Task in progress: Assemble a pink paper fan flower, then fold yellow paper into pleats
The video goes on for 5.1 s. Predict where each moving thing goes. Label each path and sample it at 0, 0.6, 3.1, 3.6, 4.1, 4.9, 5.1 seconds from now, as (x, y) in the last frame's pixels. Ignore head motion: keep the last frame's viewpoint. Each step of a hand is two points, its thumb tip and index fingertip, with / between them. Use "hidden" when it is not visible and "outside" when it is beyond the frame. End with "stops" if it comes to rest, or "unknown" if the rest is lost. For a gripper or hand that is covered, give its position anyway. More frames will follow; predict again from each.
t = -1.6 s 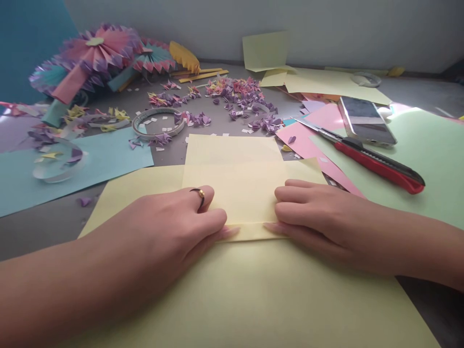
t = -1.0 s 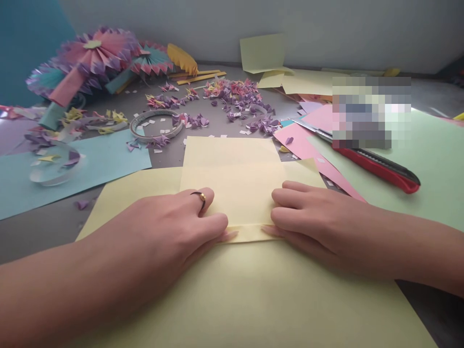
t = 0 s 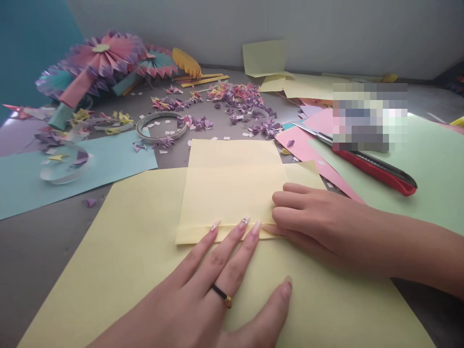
small pleated yellow paper sheet: (234, 191) (234, 190) (228, 175) (205, 113) (255, 195) (244, 198) (242, 197)
left hand: (232, 299)/(285, 286) (234, 313)/(285, 289) (264, 215)/(242, 299) (199, 205)/(195, 223) (220, 231)/(220, 241) (227, 237)/(211, 262) (215, 228)/(206, 256)
right hand: (276, 229)/(299, 243) (276, 227)/(301, 241) (261, 253)/(275, 262) (277, 281)/(243, 272) (265, 265)/(275, 251) (280, 249)/(304, 253) (281, 235)/(311, 247)

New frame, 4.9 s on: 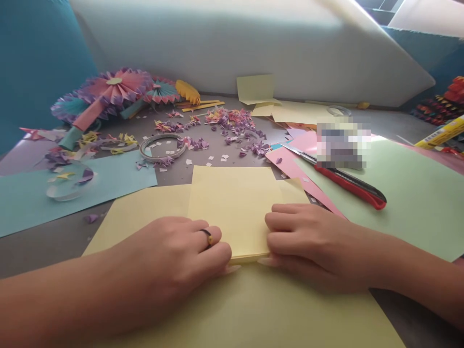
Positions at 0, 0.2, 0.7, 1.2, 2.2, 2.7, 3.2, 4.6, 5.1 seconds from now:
small pleated yellow paper sheet: (236, 213) (235, 212) (235, 210) (235, 210) (236, 210) (235, 211) (235, 211) (236, 211) (246, 193)
left hand: (219, 250)/(204, 275) (209, 241)/(200, 269) (206, 239)/(200, 260) (205, 245)/(202, 265) (215, 260)/(239, 239) (239, 329)/(295, 314) (251, 334)/(299, 316) (239, 331)/(293, 318) (263, 306)/(232, 335)
right hand: (268, 261)/(291, 265) (269, 248)/(295, 258) (263, 237)/(289, 250) (261, 242)/(289, 252) (265, 244)/(283, 258) (263, 243)/(283, 258) (277, 238)/(293, 252) (281, 230)/(298, 231) (274, 229)/(288, 247)

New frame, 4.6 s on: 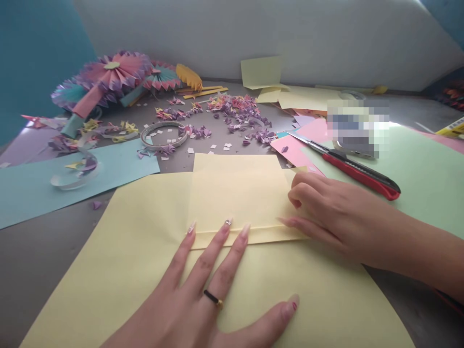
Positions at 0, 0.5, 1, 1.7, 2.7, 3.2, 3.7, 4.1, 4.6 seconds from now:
small pleated yellow paper sheet: (239, 200) (249, 182) (242, 178) (244, 203) (237, 198) stops
left hand: (241, 314)/(294, 304) (264, 293)/(233, 318) (233, 180)/(221, 222) (227, 239)/(211, 260) (213, 220)/(195, 238) (205, 222)/(199, 240) (194, 227)/(198, 243) (193, 225)/(199, 243) (201, 219)/(204, 236)
right hand: (284, 220)/(302, 221) (278, 218)/(292, 237) (253, 289)/(253, 260) (277, 251)/(281, 267) (267, 222)/(302, 232) (267, 225)/(298, 237) (268, 225)/(296, 237) (270, 224)/(298, 237) (268, 224)/(291, 238)

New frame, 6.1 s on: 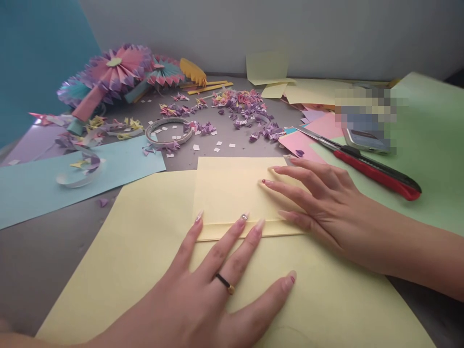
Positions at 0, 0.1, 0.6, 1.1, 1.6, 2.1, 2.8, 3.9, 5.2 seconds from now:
small pleated yellow paper sheet: (245, 198) (246, 198) (266, 181) (258, 188) (249, 195) (247, 200) (243, 197) stops
left hand: (257, 347)/(290, 283) (248, 324)/(286, 278) (267, 244)/(254, 272) unknown
right hand: (292, 213)/(268, 184) (289, 223)/(285, 205) (289, 213)/(301, 230) (276, 247)/(276, 228) (293, 224)/(296, 240) (294, 232)/(308, 245) (276, 220)/(310, 232) (279, 225)/(304, 237) (280, 221)/(302, 236)

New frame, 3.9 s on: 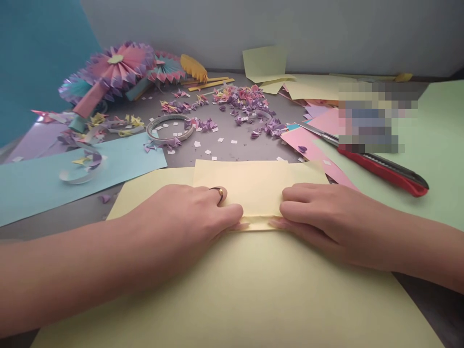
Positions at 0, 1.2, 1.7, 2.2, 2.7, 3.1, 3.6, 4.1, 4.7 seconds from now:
small pleated yellow paper sheet: (246, 194) (243, 195) (244, 195) (246, 194) (260, 178) (259, 171) (254, 152) (255, 172) (251, 199)
left hand: (208, 222)/(212, 233) (246, 305)/(284, 263) (249, 301)/(285, 265) (224, 294)/(283, 261) (247, 231)/(219, 262) (275, 186)/(245, 249) (263, 170)/(228, 217) (209, 189)/(206, 200) (244, 230)/(234, 248)
right hand: (281, 221)/(307, 233) (282, 217)/(304, 233) (280, 204)/(268, 177) (296, 196)/(283, 180) (286, 206)/(308, 223) (262, 232)/(287, 242) (270, 212)/(287, 228) (298, 227)/(276, 256) (289, 219)/(296, 243)

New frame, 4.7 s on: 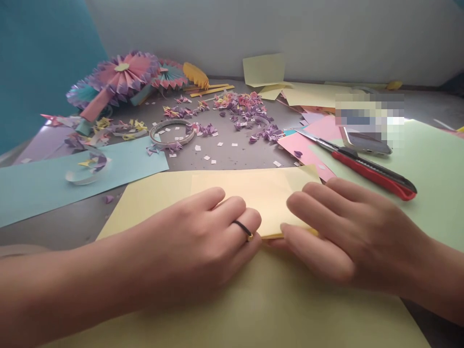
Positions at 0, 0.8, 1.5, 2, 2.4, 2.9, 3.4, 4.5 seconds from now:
small pleated yellow paper sheet: (248, 201) (247, 198) (247, 200) (248, 200) (248, 199) (247, 201) (248, 201) (267, 169)
left hand: (241, 230)/(231, 248) (226, 208)/(207, 224) (214, 215)/(208, 231) (205, 215)/(211, 232) (243, 260)/(267, 231) (233, 288)/(294, 268) (242, 300)/(293, 267) (245, 226)/(237, 254)
right hand: (284, 220)/(290, 242) (279, 212)/(314, 227) (279, 219)/(306, 233) (282, 219)/(305, 232) (281, 221)/(298, 234) (280, 220)/(302, 235) (281, 212)/(304, 218) (285, 201)/(310, 216)

